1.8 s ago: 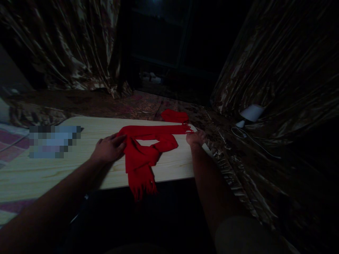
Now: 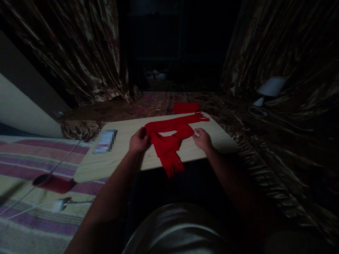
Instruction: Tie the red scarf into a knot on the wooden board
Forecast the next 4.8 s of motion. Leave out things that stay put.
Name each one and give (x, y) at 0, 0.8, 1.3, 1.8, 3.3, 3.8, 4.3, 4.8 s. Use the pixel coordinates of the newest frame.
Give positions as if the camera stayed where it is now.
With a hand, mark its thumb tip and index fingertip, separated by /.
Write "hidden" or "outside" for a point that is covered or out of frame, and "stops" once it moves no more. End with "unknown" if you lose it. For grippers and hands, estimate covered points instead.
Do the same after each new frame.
long red fringed scarf: (169, 141) (170, 141) (170, 141) (170, 142) (169, 144) (176, 136) (181, 136) (179, 136)
left hand: (148, 135)/(143, 127) (159, 145)/(163, 139) (160, 144)/(161, 138) (156, 139)/(153, 140) (160, 144)/(162, 136) (161, 143)/(161, 139) stops
right hand: (194, 135)/(194, 130) (195, 135)/(193, 132) (194, 135)/(193, 133) (193, 133)/(192, 132) (153, 129)/(153, 134) (199, 117)/(205, 109) (200, 129)/(201, 123) (188, 130)/(185, 128)

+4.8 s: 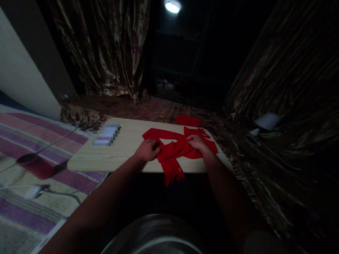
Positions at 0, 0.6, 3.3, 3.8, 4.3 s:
long red fringed scarf: (179, 146) (178, 142) (168, 150) (171, 150) (170, 146)
left hand: (160, 148)/(160, 146) (161, 146)/(160, 138) (136, 136)/(137, 132) (144, 140)/(139, 126) (140, 138)/(137, 127)
right hand: (188, 142)/(186, 140) (194, 117)/(194, 111) (199, 144)/(200, 141) unknown

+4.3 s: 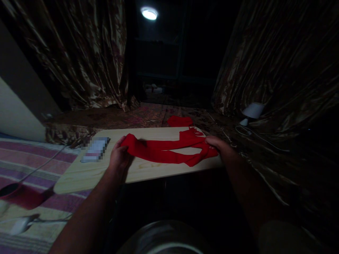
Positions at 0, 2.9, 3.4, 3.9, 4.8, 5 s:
long red fringed scarf: (162, 150) (171, 149) (174, 149) (165, 150) (153, 144) (156, 142)
left hand: (129, 147)/(125, 136) (134, 147)/(119, 136) (140, 152)/(135, 139) (137, 148)/(134, 142) (121, 146)/(116, 135) (118, 146)/(112, 136)
right hand: (204, 143)/(204, 142) (203, 119)/(207, 110) (214, 113)/(217, 109) (189, 141)/(190, 141) (161, 145)/(155, 138) (168, 139)/(164, 136)

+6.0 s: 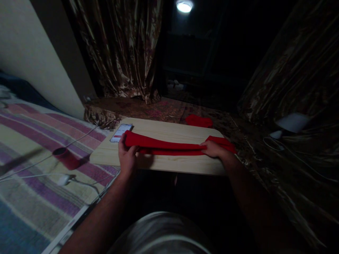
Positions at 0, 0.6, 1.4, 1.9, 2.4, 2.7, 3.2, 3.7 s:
long red fringed scarf: (172, 147) (168, 148) (166, 149) (165, 150) (163, 149) (167, 148) stops
left hand: (138, 146)/(126, 134) (122, 153)/(111, 142) (108, 153)/(101, 150) (111, 149)/(99, 142) (154, 157)/(153, 145) stops
right hand: (202, 151)/(198, 150) (208, 141)/(205, 139) (208, 152)/(205, 147) (196, 153)/(193, 148) (209, 150)/(205, 148) (220, 142)/(217, 139) (236, 139)/(235, 137) (255, 134)/(254, 129)

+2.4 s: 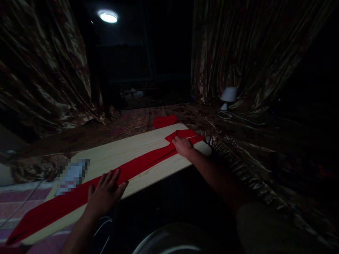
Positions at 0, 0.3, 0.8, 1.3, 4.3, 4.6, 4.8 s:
long red fringed scarf: (132, 168) (136, 165) (136, 165) (136, 167) (126, 173) (129, 172) (140, 166)
right hand: (177, 146)/(174, 145) (182, 134)/(179, 133) (194, 126)/(193, 124) (205, 116)/(203, 112) (186, 148)/(179, 141) (186, 138)/(182, 138) (187, 141)/(184, 141)

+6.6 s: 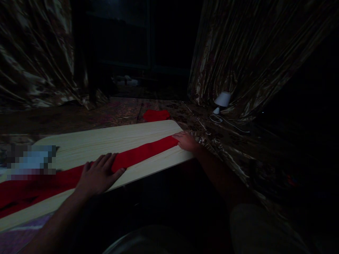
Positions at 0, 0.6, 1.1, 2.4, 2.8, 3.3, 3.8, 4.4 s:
right hand: (179, 142)/(171, 137) (177, 141)/(169, 137) (182, 138)/(177, 137) (180, 139)/(176, 138) (181, 139)/(177, 137) (181, 136)/(179, 135) (180, 136)/(181, 137) (186, 134)/(185, 135)

